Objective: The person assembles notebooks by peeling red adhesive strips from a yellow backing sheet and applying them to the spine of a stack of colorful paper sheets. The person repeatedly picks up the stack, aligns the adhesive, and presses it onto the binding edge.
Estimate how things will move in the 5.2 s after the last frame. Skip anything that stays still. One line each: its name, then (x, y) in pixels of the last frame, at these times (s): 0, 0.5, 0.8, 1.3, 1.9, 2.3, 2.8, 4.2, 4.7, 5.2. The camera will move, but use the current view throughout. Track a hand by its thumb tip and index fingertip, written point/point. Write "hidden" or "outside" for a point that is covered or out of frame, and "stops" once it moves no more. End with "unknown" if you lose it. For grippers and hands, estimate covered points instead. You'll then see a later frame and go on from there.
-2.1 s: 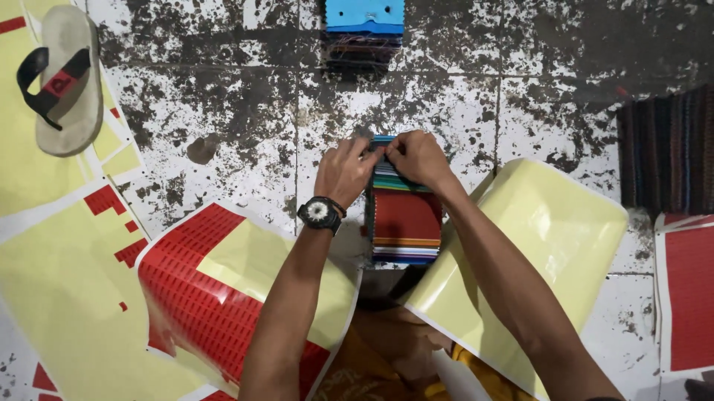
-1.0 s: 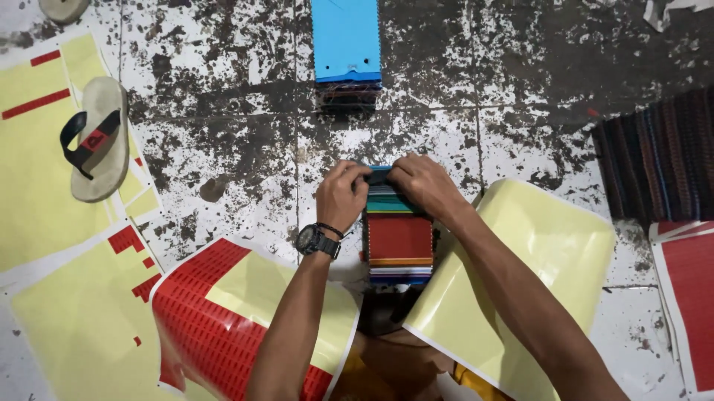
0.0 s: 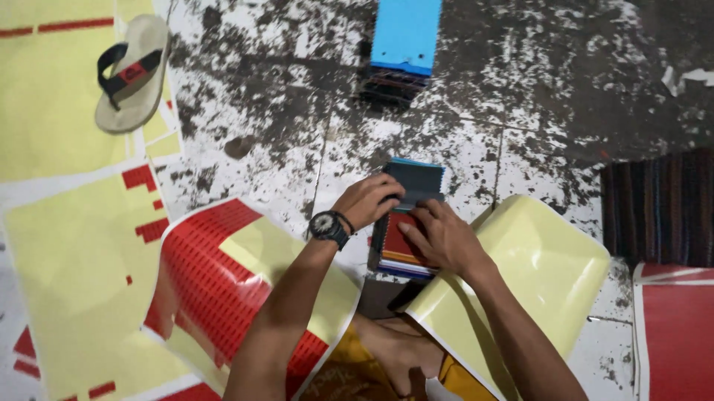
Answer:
left hand: (397, 200)/(403, 194) (380, 208)/(389, 198) (249, 321)/(254, 302) (290, 328)/(288, 317) (287, 323)/(289, 313) (288, 326)/(281, 308) (273, 317)/(251, 300) (260, 321)/(235, 302) (263, 319)/(250, 304) (252, 316)/(225, 305)
right hand: (400, 228)/(411, 214) (403, 217)/(411, 199) (323, 302)/(308, 294) (305, 316)/(311, 300) (302, 308)/(312, 291) (297, 314)/(295, 309) (289, 312)/(302, 296) (284, 303)/(291, 299) (283, 303)/(285, 299) (275, 306)/(290, 285)

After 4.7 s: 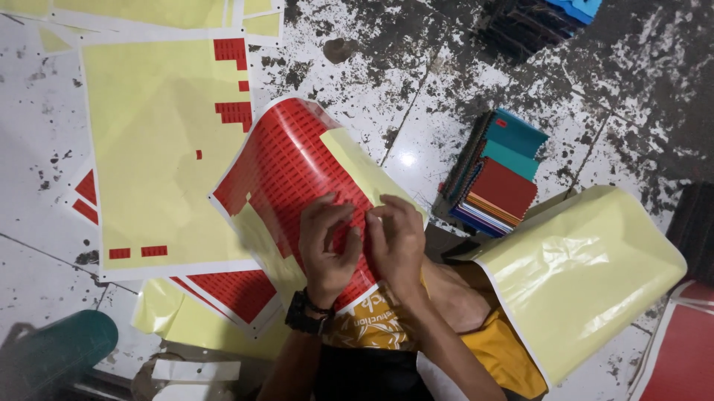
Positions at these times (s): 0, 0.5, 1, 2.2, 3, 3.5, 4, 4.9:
left hand: (356, 222)/(351, 203) (346, 216)/(327, 197) (354, 206)/(338, 199) (334, 207)/(327, 196) (306, 211)/(318, 185) (431, 203)/(441, 197) (511, 177)/(516, 170) (485, 120)/(488, 114)
right hand: (370, 214)/(373, 211) (357, 216)/(373, 202) (366, 214)/(381, 204) (375, 237)/(379, 229) (369, 211)/(376, 209) (438, 238)/(450, 218) (528, 212)/(527, 208) (515, 140)/(529, 117)

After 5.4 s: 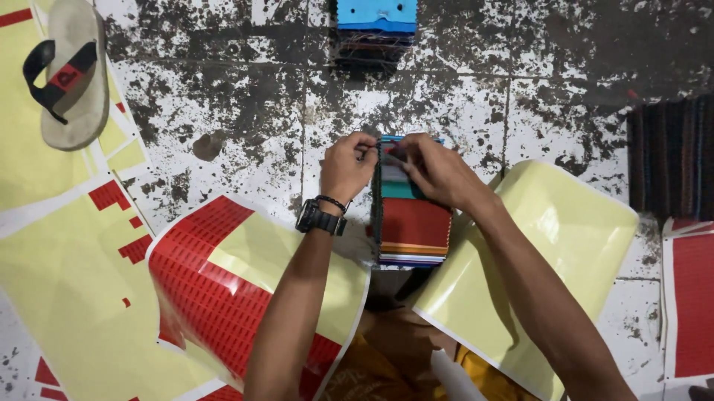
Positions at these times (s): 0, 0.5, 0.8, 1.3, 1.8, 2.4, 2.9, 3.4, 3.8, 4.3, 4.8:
left hand: (374, 152)/(375, 145) (374, 154)/(374, 147) (371, 151)/(374, 146) (369, 155)/(371, 148) (371, 153)/(372, 146) (383, 151)/(365, 128) (379, 153)/(361, 129) (362, 150)/(365, 121) (376, 151)/(385, 126) (367, 158)/(379, 155) (367, 165)/(381, 138)
right hand: (409, 168)/(403, 145) (406, 149)/(397, 130) (410, 155)/(403, 130) (406, 149)/(395, 142) (395, 158)/(393, 157) (394, 162)/(397, 150) (401, 155)/(405, 145) (401, 180)/(402, 174) (398, 163)/(395, 159) (394, 160)/(392, 158) (391, 158)/(392, 138)

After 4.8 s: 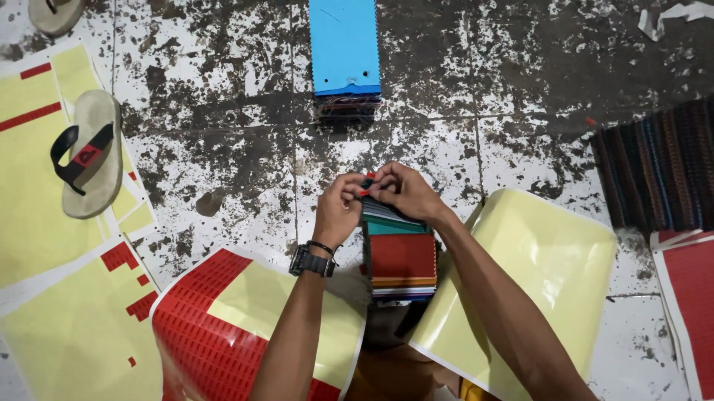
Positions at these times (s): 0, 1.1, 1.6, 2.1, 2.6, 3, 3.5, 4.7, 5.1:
left hand: (354, 204)/(363, 179) (356, 200)/(366, 196) (349, 205)/(356, 198) (338, 200)/(346, 196) (347, 196)/(356, 192) (355, 198)/(366, 193) (349, 202)/(361, 190) (355, 175)/(360, 162) (345, 194)/(355, 192)
right hand: (375, 196)/(374, 179) (385, 195)/(384, 178) (385, 193)/(382, 179) (387, 198)/(386, 194) (377, 196)/(376, 195) (376, 195)/(375, 194) (387, 192)/(387, 187) (375, 200)/(372, 196) (379, 195)/(376, 194)

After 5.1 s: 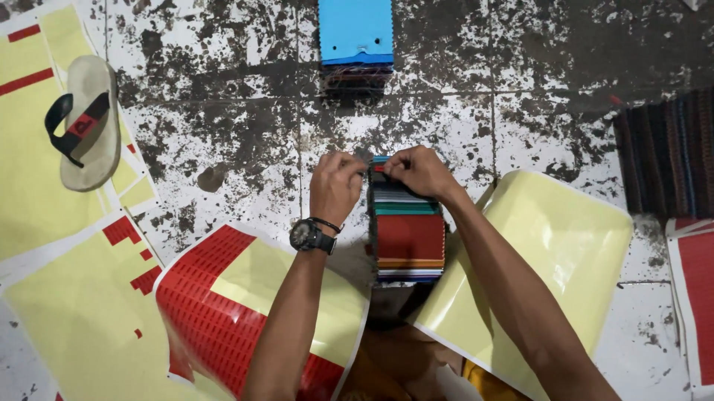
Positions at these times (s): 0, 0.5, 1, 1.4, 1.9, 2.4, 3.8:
left hand: (353, 173)/(363, 171) (366, 178)/(376, 175) (362, 157)/(367, 149) (379, 141)/(386, 143) (363, 174)/(371, 170) (367, 179)/(377, 177) (346, 141)/(343, 126)
right hand: (388, 175)/(384, 173) (400, 178)/(399, 167) (393, 193)/(387, 173) (386, 180)/(384, 181) (387, 177)/(391, 178) (396, 176)/(395, 164) (394, 177)/(393, 181)

